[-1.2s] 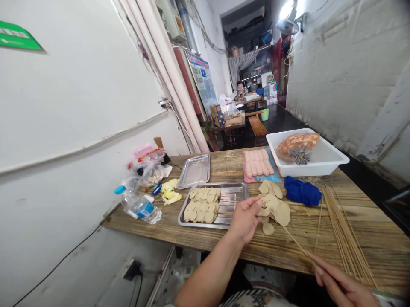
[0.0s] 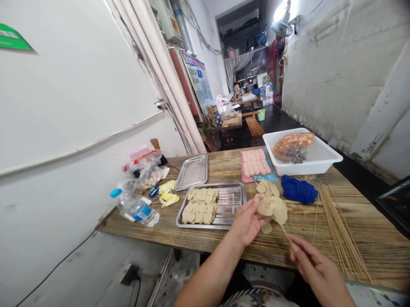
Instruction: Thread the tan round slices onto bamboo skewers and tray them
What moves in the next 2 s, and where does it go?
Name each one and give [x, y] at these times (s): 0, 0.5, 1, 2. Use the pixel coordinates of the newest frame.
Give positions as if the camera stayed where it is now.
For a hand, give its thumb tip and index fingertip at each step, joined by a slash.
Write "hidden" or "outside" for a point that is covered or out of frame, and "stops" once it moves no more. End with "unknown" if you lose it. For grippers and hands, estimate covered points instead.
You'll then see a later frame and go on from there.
bamboo skewer: [284, 231] [268, 227] [268, 227] [318, 221]
tan round slice: [266, 207] [262, 209] [263, 216] [316, 220]
left hand: [260, 201]/[266, 198] [256, 203]/[262, 204] [262, 210]/[266, 209] unknown
right hand: [292, 247]/[284, 236] [277, 247]/[271, 240] [273, 245]/[267, 241] [327, 251]/[323, 243]

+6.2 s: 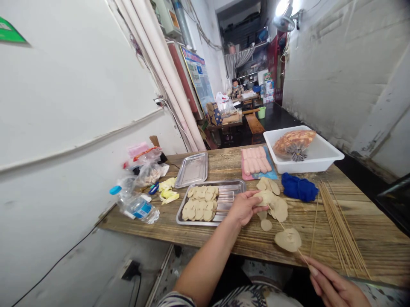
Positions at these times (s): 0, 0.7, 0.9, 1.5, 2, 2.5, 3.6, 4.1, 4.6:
bamboo skewer: hidden [297, 249] [298, 247] [299, 247] [298, 245] [298, 244] [296, 233] [292, 228] [290, 229]
tan round slice: hidden [288, 239] [289, 237] [290, 238] [289, 235] [289, 234] [287, 220] [282, 217] [281, 219]
tan round slice: [265, 199] [265, 199] [266, 199] [267, 199] [267, 199] [266, 198] [278, 206] stops
left hand: [264, 198]/[263, 193] [264, 199]/[263, 194] [265, 200]/[264, 195] [269, 198]/[266, 194] [270, 198]/[269, 195] [265, 193]/[263, 197] [276, 201]/[274, 201] [278, 210]/[274, 203] [279, 213]/[276, 204]

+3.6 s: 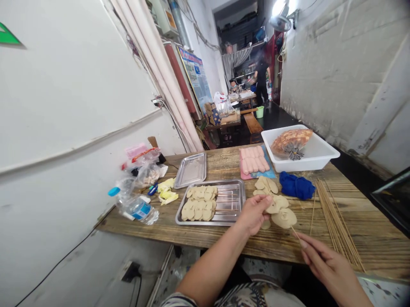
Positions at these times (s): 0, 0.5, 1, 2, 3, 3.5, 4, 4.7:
bamboo skewer: [293, 230] [290, 225] [288, 227] [289, 230] [287, 233] [289, 230] [286, 228] [285, 230]
left hand: [273, 199]/[272, 199] [276, 208]/[272, 201] [276, 211]/[274, 202] [274, 210]/[275, 201] [274, 205]/[274, 202] [276, 208]/[275, 202] [279, 212]/[277, 208] [283, 215]/[280, 211]
right hand: [301, 243]/[291, 234] [297, 241]/[291, 231] [295, 242]/[289, 233] [296, 246]/[290, 235] [295, 246]/[286, 239] [295, 242]/[289, 236] [290, 240]/[286, 234] [288, 241]/[284, 238]

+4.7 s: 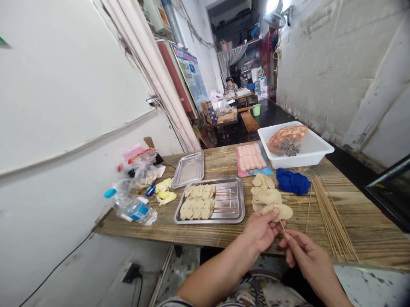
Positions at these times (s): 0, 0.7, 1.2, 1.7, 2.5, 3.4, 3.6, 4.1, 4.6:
bamboo skewer: [282, 225] [281, 226] [281, 231] [279, 232] [329, 188] [298, 237] [298, 236] [290, 233] [284, 233]
tan round slice: [278, 212] [281, 215] [287, 228] [284, 234] [286, 250] [272, 189] [274, 200] hidden hidden
tan round slice: [270, 197] [270, 198] [280, 203] [281, 203] [343, 175] [301, 208] [302, 211] [280, 199] [277, 211]
left hand: [279, 210]/[277, 207] [279, 209]/[278, 207] [289, 221]/[286, 218] [288, 226]/[286, 225] [292, 243]/[291, 240] [266, 185]/[268, 176] [262, 183]/[263, 178] [280, 197]/[279, 196] [273, 204]/[275, 202]
right hand: [285, 235]/[281, 233] [284, 233]/[281, 233] [300, 209]/[296, 201] [288, 195]/[287, 201] [350, 164]/[342, 167] [305, 199]/[302, 202] [307, 202]/[302, 203] [300, 210]/[295, 202] [288, 249]/[275, 247]

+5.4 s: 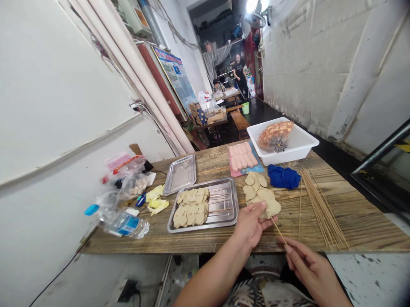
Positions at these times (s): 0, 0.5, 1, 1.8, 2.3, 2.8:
bamboo skewer: [277, 228] [293, 232] [308, 230] [304, 228] [304, 230] [300, 231]
tan round slice: [268, 209] [291, 224] [303, 222] [301, 224] [300, 224] [295, 227]
left hand: [266, 202]/[268, 202] [289, 216]/[291, 219] unknown
right hand: [285, 248]/[277, 239] [297, 245]/[291, 239] [313, 244]/[306, 237] [312, 247]/[305, 239] [311, 247]/[304, 239] [307, 250]/[301, 240]

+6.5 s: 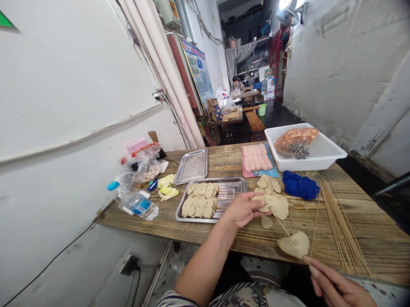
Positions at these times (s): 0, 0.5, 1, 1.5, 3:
bamboo skewer: hidden hidden [304, 251] [299, 242] [291, 238]
tan round slice: hidden hidden [296, 243] [291, 231] [283, 227]
tan round slice: [265, 202] [266, 203] [270, 204] [278, 211] [274, 212]
left hand: [269, 203]/[268, 196] [267, 200]/[269, 196] [272, 202]/[275, 198] [280, 209]/[283, 207] [276, 215]/[278, 208]

